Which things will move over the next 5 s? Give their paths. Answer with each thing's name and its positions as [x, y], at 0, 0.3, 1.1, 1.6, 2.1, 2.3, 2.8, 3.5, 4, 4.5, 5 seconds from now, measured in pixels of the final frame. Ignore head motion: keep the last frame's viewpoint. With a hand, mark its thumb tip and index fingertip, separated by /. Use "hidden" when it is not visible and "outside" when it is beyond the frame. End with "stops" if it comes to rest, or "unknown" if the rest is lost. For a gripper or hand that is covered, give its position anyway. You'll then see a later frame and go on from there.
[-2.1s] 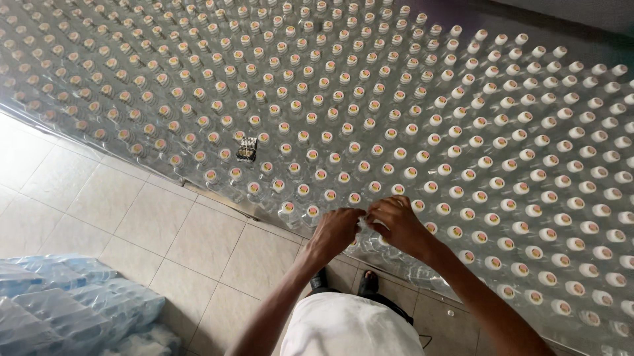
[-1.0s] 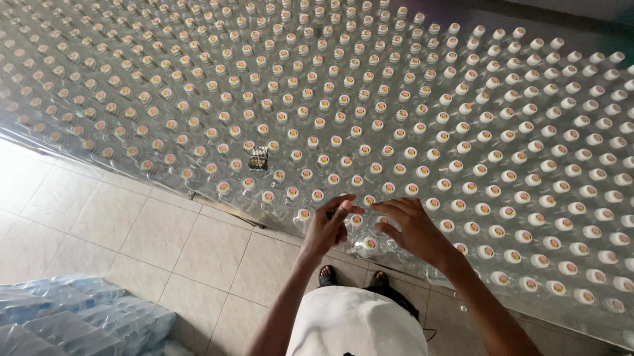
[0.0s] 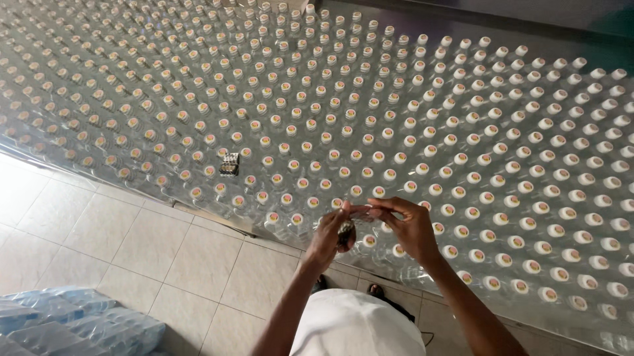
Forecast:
bundle of printed plastic cap seals: [346, 234] [368, 244] [381, 251] [361, 249] [351, 245] [354, 249] [361, 251] [358, 253] [373, 276] [378, 277] [364, 269]
clear plastic cap seal: [363, 212] [384, 222] [406, 239] [391, 238] [367, 237] [366, 236] [371, 236] [368, 238] hidden hidden hidden
left hand: [345, 200]/[366, 209] [364, 213]/[384, 216] [406, 241]/[398, 238] [386, 238]/[380, 232] [358, 236]/[359, 230] [363, 239]/[360, 228] [377, 243]/[364, 229] [378, 243]/[363, 231] [348, 261]/[368, 242] [352, 251]/[381, 253] [344, 233]/[370, 243]
right hand: [373, 213]/[369, 202] [395, 218]/[391, 205] [420, 240]/[405, 233] [407, 245]/[406, 242] [373, 235]/[374, 231] [374, 240]/[374, 236] [375, 245]/[356, 227] [377, 241]/[357, 231] [391, 273]/[382, 260] [381, 270]/[379, 266] [370, 261]/[370, 257]

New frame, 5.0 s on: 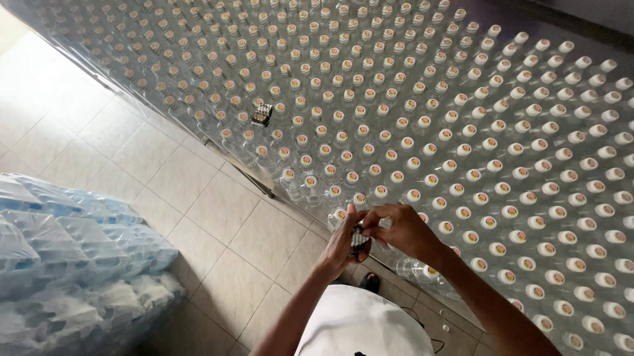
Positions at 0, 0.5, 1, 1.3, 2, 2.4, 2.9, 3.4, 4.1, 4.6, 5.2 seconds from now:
bundle of printed plastic cap seals: [359, 242] [342, 224] [352, 206] [365, 187] hidden hidden hidden [353, 202] [347, 209] [373, 178] hidden
clear plastic cap seal: hidden [365, 206] [379, 207] [392, 192] [384, 184] [381, 185] [382, 185] hidden hidden hidden hidden
clear plastic cap seal: hidden hidden hidden hidden hidden hidden hidden hidden [371, 190] [402, 178] [401, 167]
left hand: [348, 204]/[372, 221] [342, 196]/[365, 208] [379, 209]/[381, 202] [389, 192]/[390, 187] [379, 181]/[385, 180] [377, 195]/[386, 180] [378, 194]/[385, 173] [346, 161]/[377, 174] [357, 183]/[370, 192] [399, 178]/[399, 176] [397, 166]/[402, 164]
right hand: [367, 237]/[367, 233] [371, 209]/[372, 194] [384, 208]/[381, 197] [396, 196]/[396, 195] [393, 180]/[392, 182] [387, 190]/[387, 191] [386, 194]/[386, 181] [353, 202]/[357, 191] [377, 197]/[378, 179] [409, 184]/[405, 175] [410, 167]/[411, 166]

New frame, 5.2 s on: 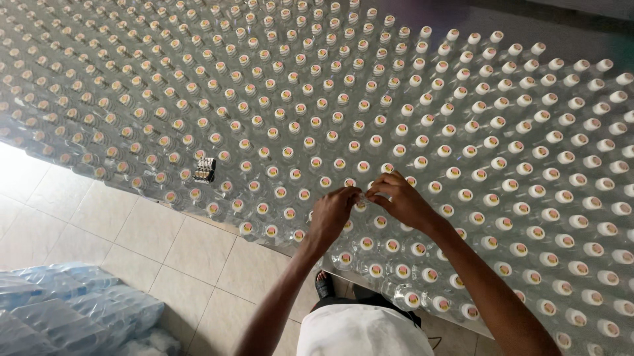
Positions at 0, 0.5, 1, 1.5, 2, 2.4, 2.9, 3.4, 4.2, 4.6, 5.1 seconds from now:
bundle of printed plastic cap seals: hidden hidden hidden hidden hidden [325, 216] [324, 244] [319, 246] [339, 224] [338, 184] [345, 168]
clear plastic cap seal: hidden hidden hidden hidden hidden hidden hidden [329, 227] [359, 215] [369, 177] [367, 165]
left hand: [356, 199]/[361, 195] [356, 195]/[359, 192] [353, 200]/[361, 192] [358, 212]/[363, 197] [357, 217]/[361, 186] [315, 185]/[338, 190] [313, 209]/[340, 229] [309, 216]/[339, 223] [359, 216]/[363, 219] [362, 182]/[363, 178] [369, 171]/[366, 162]
right hand: [369, 200]/[370, 199] [369, 198]/[369, 198] [368, 200]/[367, 200] [369, 211]/[365, 204] [365, 212]/[360, 196] [361, 209]/[357, 191] [327, 242]/[332, 232] [339, 234]/[339, 218] [367, 224]/[363, 205] [372, 175]/[369, 169] [368, 164]/[367, 161]

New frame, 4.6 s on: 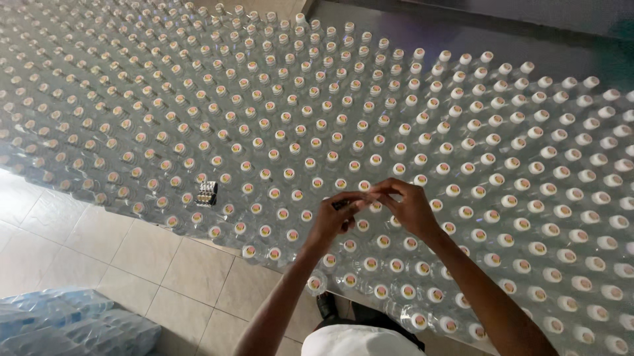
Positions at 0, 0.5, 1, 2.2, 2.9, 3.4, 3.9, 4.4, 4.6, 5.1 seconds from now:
bundle of printed plastic cap seals: [340, 205] [346, 189] [347, 178] hidden hidden [327, 202] [334, 233] [335, 240] [335, 229] [360, 210]
clear plastic cap seal: [371, 198] [368, 185] [369, 181] [363, 182] [362, 183] hidden hidden hidden hidden hidden
clear plastic cap seal: hidden hidden hidden hidden hidden hidden hidden [348, 224] [359, 220] [385, 207]
left hand: [364, 203]/[365, 199] [370, 191]/[367, 182] [366, 182]/[366, 177] [359, 192]/[364, 174] [357, 191]/[363, 172] [325, 172]/[341, 176] [322, 199]/[351, 214] [333, 210]/[356, 218] [355, 218]/[362, 217] [383, 212]/[383, 200]
right hand: [373, 196]/[371, 190] [369, 185]/[368, 182] [376, 181]/[379, 180] [373, 186]/[373, 184] [373, 189]/[368, 182] [366, 197]/[360, 179] [336, 237]/[337, 216] [355, 229]/[352, 212] [371, 221]/[368, 206] [389, 208]/[391, 203]

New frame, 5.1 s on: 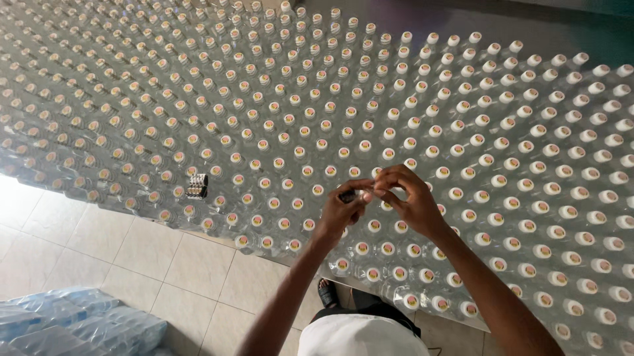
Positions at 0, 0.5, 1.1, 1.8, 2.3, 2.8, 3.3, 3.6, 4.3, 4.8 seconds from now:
bundle of printed plastic cap seals: [348, 196] [348, 189] [354, 164] hidden hidden [303, 177] [320, 210] [321, 221] [331, 246] [343, 215]
clear plastic cap seal: [371, 191] [376, 187] [382, 167] [366, 141] [364, 145] hidden hidden hidden hidden hidden
clear plastic cap seal: hidden hidden hidden hidden hidden hidden hidden hidden [358, 245] [371, 217]
left hand: [370, 196]/[371, 185] [371, 189]/[373, 186] [375, 166]/[375, 159] [361, 143]/[364, 139] [355, 148]/[357, 137] [321, 170]/[322, 167] [305, 179]/[339, 188] [309, 184]/[343, 192] [357, 250]/[358, 240] [370, 214]/[370, 208]
right hand: [375, 192]/[376, 186] [382, 188]/[381, 186] [386, 167]/[388, 161] [376, 142]/[376, 139] [369, 151]/[366, 137] [369, 158]/[361, 139] [318, 215]/[323, 197] [325, 213]/[325, 209] [362, 248]/[357, 235] [376, 225]/[373, 216]

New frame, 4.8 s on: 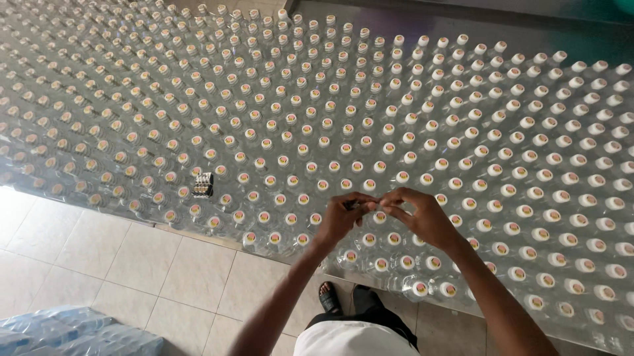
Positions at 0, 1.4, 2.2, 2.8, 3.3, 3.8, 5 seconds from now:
bundle of printed plastic cap seals: [351, 205] hidden [305, 222] [294, 237] [301, 242] [295, 268] [342, 282]
clear plastic cap seal: [378, 205] [365, 182] hidden hidden hidden hidden hidden
left hand: [377, 202]/[376, 197] [359, 186]/[363, 178] [320, 219]/[323, 210] [314, 232]/[317, 225] [318, 236]/[323, 231] [290, 237]/[313, 236] [341, 244]/[368, 261]
right hand: [384, 211]/[381, 203] [374, 187]/[375, 187] [371, 195]/[364, 182] [333, 242]/[327, 216] unknown

